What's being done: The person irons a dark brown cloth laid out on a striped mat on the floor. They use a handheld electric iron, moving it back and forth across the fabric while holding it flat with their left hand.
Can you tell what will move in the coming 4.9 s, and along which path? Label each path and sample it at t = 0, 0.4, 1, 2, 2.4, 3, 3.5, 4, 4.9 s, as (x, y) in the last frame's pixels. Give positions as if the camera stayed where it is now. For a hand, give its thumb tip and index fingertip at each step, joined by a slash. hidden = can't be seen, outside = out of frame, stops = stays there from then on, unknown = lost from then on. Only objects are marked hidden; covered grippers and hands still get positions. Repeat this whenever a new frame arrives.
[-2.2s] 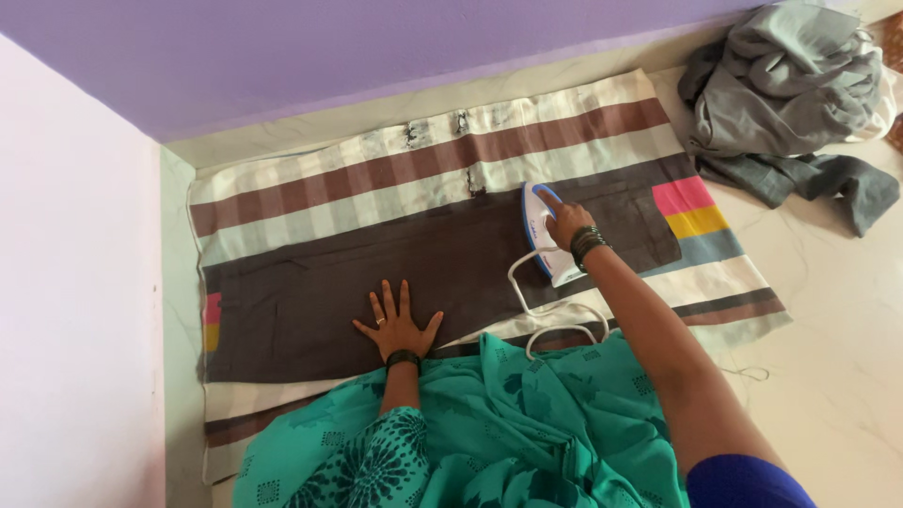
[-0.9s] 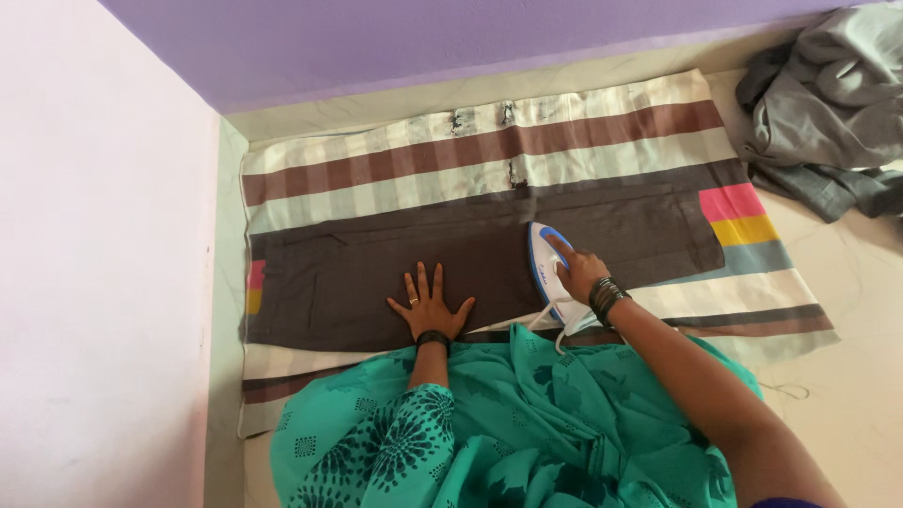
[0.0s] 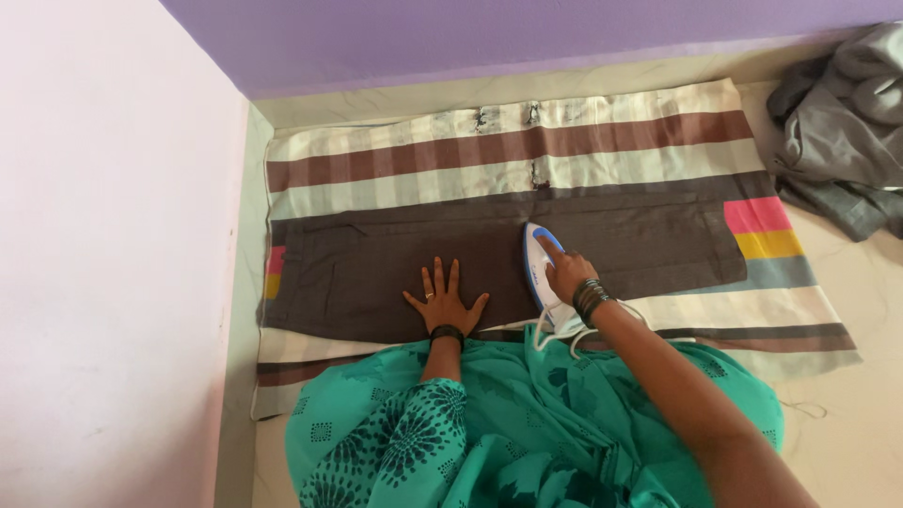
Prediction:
white and blue electric iron: (550, 275) (536, 243) (536, 268) (511, 243) (509, 262) (487, 235) (485, 281) (476, 238) (476, 231)
left hand: (488, 297)/(455, 260) (484, 302)/(451, 263) (388, 336)/(377, 283) (352, 346)/(317, 319) (352, 347)/(316, 321) (338, 353)/(312, 323) stops
right hand: (547, 265)/(540, 231) (531, 229)/(528, 199) (532, 256)/(526, 225) (508, 230)/(501, 199) (504, 251)/(497, 218) (485, 221)/(478, 191) (479, 268)/(472, 236) (472, 223)/(467, 192) (469, 216)/(464, 184)

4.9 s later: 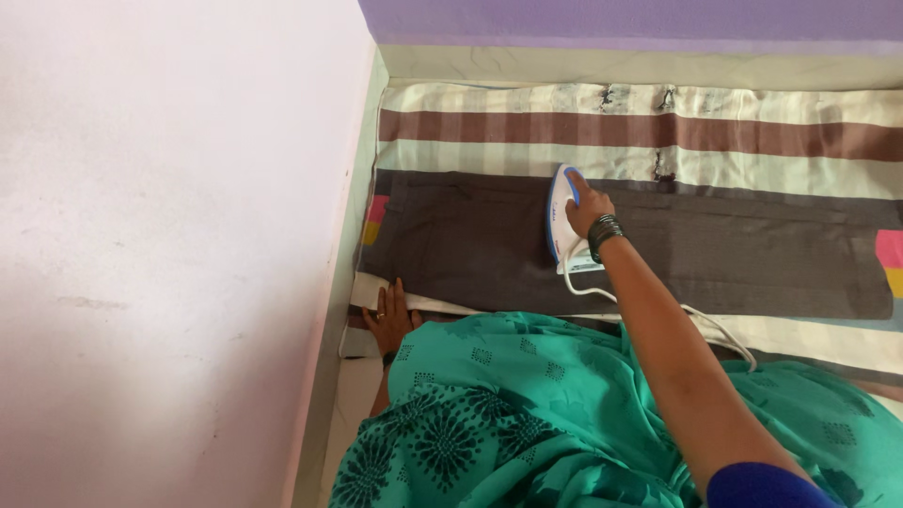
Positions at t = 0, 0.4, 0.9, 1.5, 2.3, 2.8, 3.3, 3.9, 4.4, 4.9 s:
white and blue electric iron: (573, 219) (558, 267) (552, 217) (531, 255) (515, 263) (497, 209) (492, 258) (477, 224) (473, 225) (452, 211)
right hand: (569, 203)/(569, 169) (556, 257)/(556, 221) (552, 201)/(553, 168) (525, 243)/(525, 208) (509, 251)/(508, 216) (490, 195)/(488, 164) (486, 248)/(482, 213) (469, 211)/(467, 177) (466, 213)/(456, 181) (452, 211)/(453, 172)

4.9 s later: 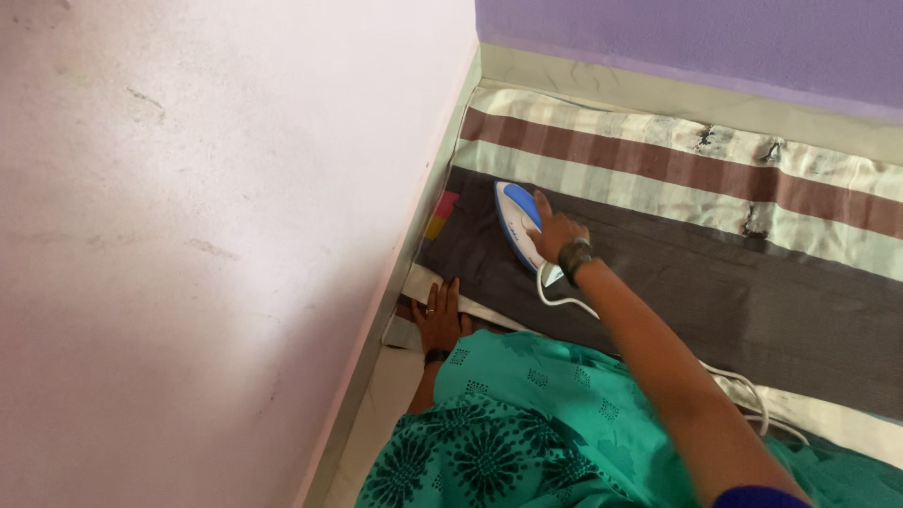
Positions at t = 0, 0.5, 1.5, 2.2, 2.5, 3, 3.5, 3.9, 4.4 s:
white and blue electric iron: (528, 230) (513, 208) (502, 227) (496, 232) (491, 251) (487, 247) (487, 234) (477, 229) (513, 292)
left hand: (466, 317)/(454, 278) (467, 315)/(455, 278) (468, 315)/(456, 277) (469, 317)/(452, 278) (470, 317)/(448, 278) (473, 315)/(448, 277) (477, 313)/(435, 277) (476, 314)/(437, 277) (476, 319)/(447, 275)
right hand: (528, 230)/(538, 191) (514, 206)/(524, 175) (498, 227)/(519, 195) (487, 228)/(515, 206) (481, 245)/(508, 224) (480, 241)/(505, 220) (477, 228)/(504, 211) (466, 230)/(492, 202) (519, 298)/(507, 262)

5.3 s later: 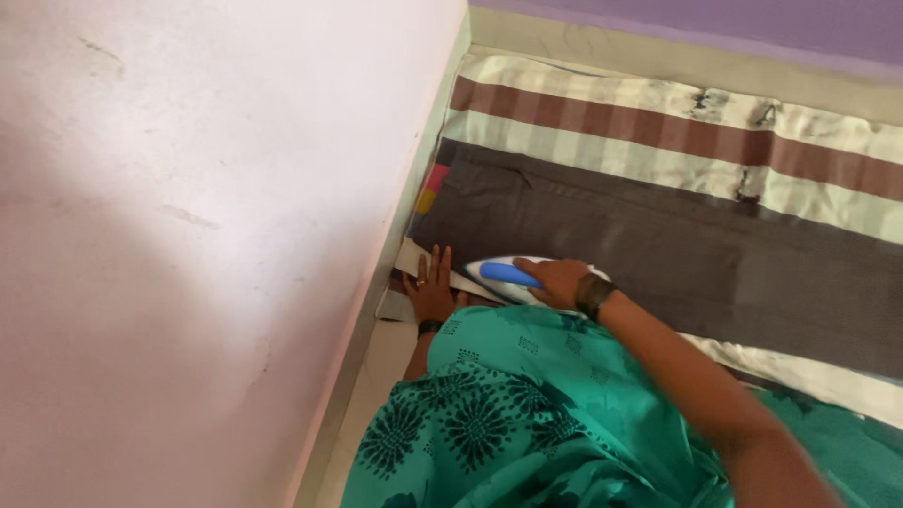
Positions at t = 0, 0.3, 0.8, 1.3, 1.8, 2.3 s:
white and blue electric iron: (525, 279) (643, 310) (577, 297) (638, 308) (788, 340) (577, 271)
right hand: (530, 291)/(517, 261) (660, 320)/(640, 289) (581, 306)/(571, 277) (646, 319)/(633, 288) (809, 353)/(803, 323) (586, 276)/(578, 248)

